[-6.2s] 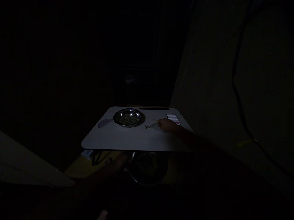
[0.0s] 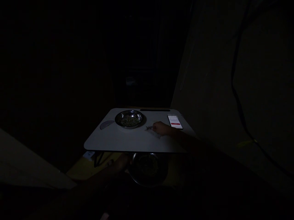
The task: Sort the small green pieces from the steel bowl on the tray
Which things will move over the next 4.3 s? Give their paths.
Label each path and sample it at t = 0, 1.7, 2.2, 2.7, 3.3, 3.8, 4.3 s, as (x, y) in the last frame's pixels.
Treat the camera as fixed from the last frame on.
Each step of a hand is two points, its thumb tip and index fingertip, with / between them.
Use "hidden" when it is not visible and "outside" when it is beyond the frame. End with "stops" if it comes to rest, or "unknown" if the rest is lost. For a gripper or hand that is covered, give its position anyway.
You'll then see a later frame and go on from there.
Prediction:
clear plastic semicircular scraper: (153, 131) (156, 128) (157, 126) (158, 125) (154, 127) stops
right hand: (153, 130)/(154, 131) (159, 127)/(159, 128) (161, 126)/(161, 126) (162, 125)/(162, 125) (157, 126)/(157, 127) stops

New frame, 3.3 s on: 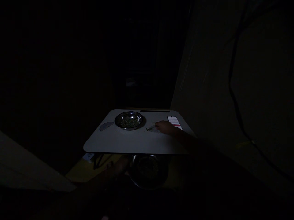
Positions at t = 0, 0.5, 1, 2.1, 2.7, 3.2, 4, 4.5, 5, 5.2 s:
clear plastic semicircular scraper: (154, 128) (156, 128) (155, 129) (153, 129) (152, 129) (152, 129) (151, 129) (150, 130) (148, 131) (148, 131)
right hand: (156, 128)/(157, 128) (159, 127)/(159, 127) (158, 127)/(158, 128) (156, 128)/(157, 128) (155, 127)/(155, 128) (155, 128)/(155, 128) (154, 128)/(154, 129) (152, 129)/(153, 129) (151, 130)/(151, 130) (151, 131)/(151, 131)

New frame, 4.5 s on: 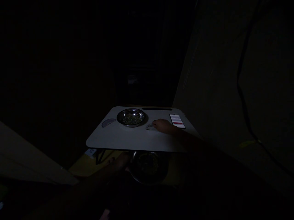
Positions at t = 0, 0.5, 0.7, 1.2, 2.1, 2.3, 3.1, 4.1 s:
clear plastic semicircular scraper: (151, 127) (150, 128) (149, 129) (148, 129) (147, 132) (146, 133) (146, 136) (145, 140)
small green scraps: (149, 130) (148, 131) (148, 132) (148, 133) (147, 136) (147, 137) (146, 139) (145, 145)
right hand: (154, 126)/(154, 127) (152, 127)/(152, 128) (152, 128)/(152, 128) (151, 129)/(151, 129) (150, 131)/(150, 132) (149, 132)/(149, 132) (149, 133)/(149, 134) (147, 138)/(146, 138)

